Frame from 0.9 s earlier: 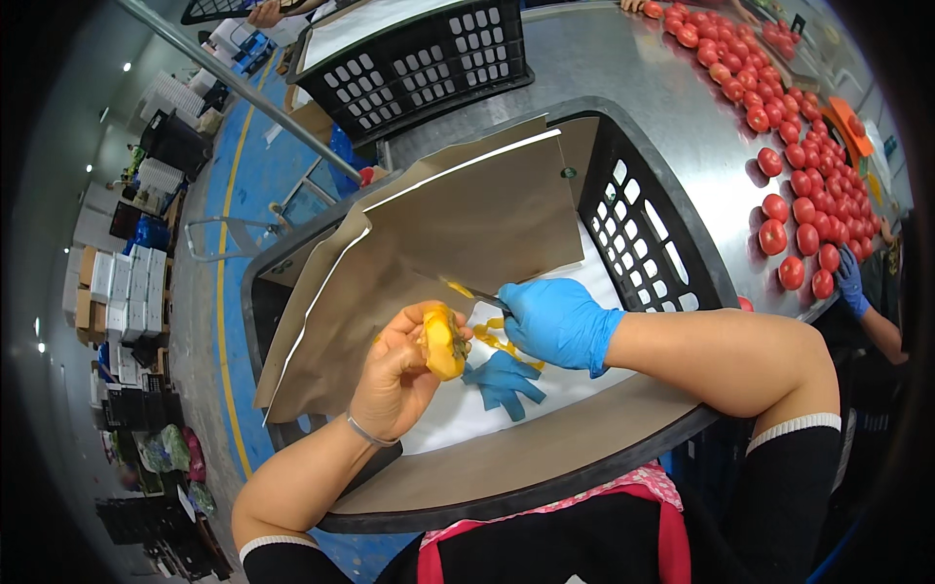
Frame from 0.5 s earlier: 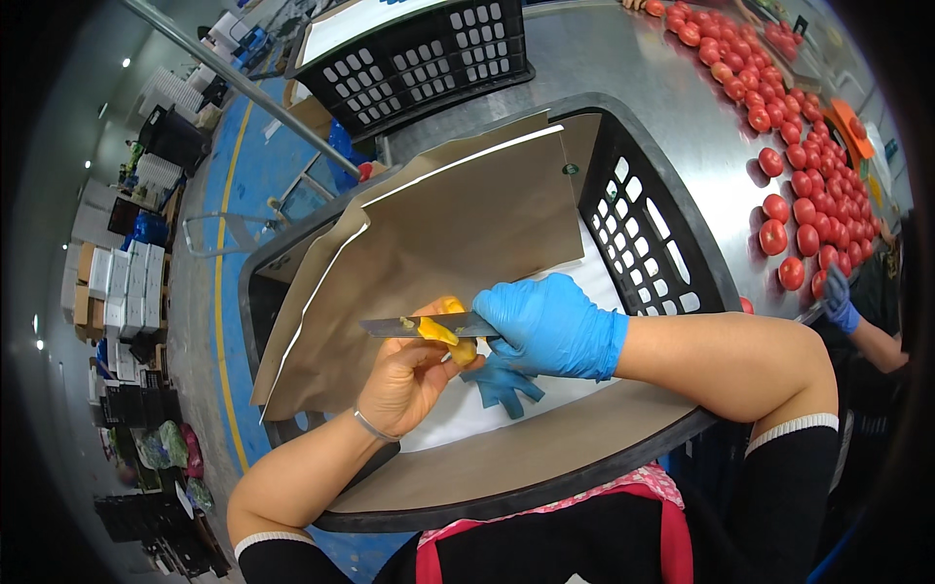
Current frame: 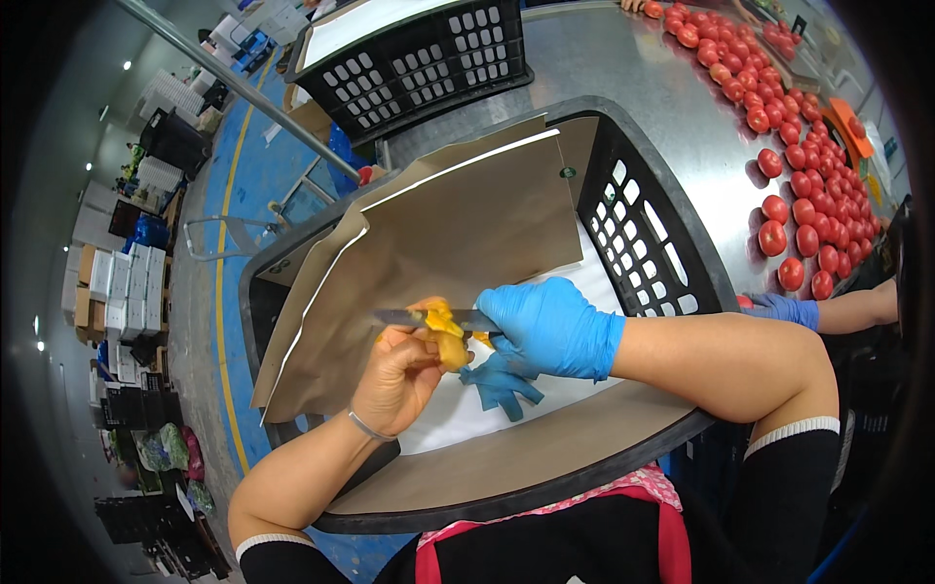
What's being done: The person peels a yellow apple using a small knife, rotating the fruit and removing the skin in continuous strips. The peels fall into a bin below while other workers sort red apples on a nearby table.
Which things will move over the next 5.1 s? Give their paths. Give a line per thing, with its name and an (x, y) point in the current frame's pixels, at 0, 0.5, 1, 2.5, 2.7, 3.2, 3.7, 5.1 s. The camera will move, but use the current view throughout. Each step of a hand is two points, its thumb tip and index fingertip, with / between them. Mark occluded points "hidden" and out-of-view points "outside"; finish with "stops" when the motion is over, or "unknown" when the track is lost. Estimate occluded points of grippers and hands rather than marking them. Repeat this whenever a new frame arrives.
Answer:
partly peeled yellow apple: (450, 346) (452, 318) (445, 313) (448, 329) (448, 328) (429, 323) (435, 320) (452, 315)
small knife: (465, 320) (462, 333) (463, 329) (477, 297) (488, 297) (496, 289) (502, 291) (482, 293)
left hand: (434, 353)/(444, 305) (436, 341)/(447, 304) (434, 341)/(440, 306) (437, 347)/(440, 306) (435, 342)/(440, 306) (411, 327)/(440, 313) (418, 322)/(448, 312) (440, 327)/(456, 301)
right hand: (497, 342)/(498, 315) (493, 351)/(495, 324) (493, 351)/(489, 320) (504, 326)/(509, 308) (520, 333)/(522, 320) (524, 324)/(528, 319) (521, 319)/(530, 310) (506, 321)/(503, 331)

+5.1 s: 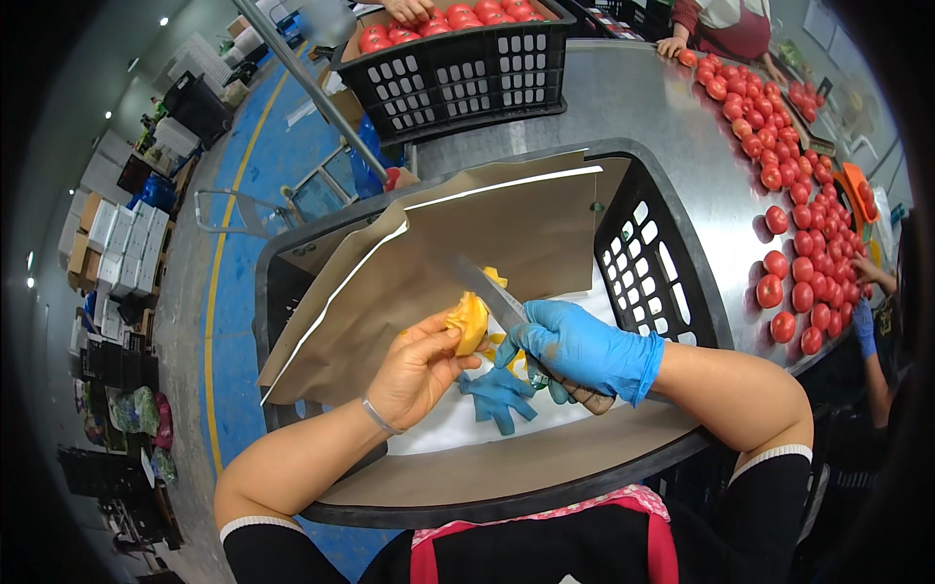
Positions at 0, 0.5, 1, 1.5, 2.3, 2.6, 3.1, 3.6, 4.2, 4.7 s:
small knife: (503, 305) (501, 306) (500, 311) (497, 310) (494, 315) (492, 336) (493, 343) (493, 330) (501, 312) (503, 307)
left hand: (457, 332)/(474, 310) (460, 329)/(476, 309) (468, 336)/(480, 318) (468, 335)/(478, 322) (463, 330)/(473, 318) (460, 330)/(468, 322) (472, 342)/(477, 326) (476, 331)/(478, 311) (470, 329)/(472, 307) (460, 322)/(456, 300)
right hand: (523, 334)/(516, 344) (514, 343)/(513, 351) (503, 341)/(507, 353) (501, 348)/(507, 360) (489, 363)/(507, 369) (491, 368)/(503, 373) (503, 392)/(517, 364) (516, 380)/(523, 351) (514, 349)/(534, 336) (528, 348)/(546, 338)

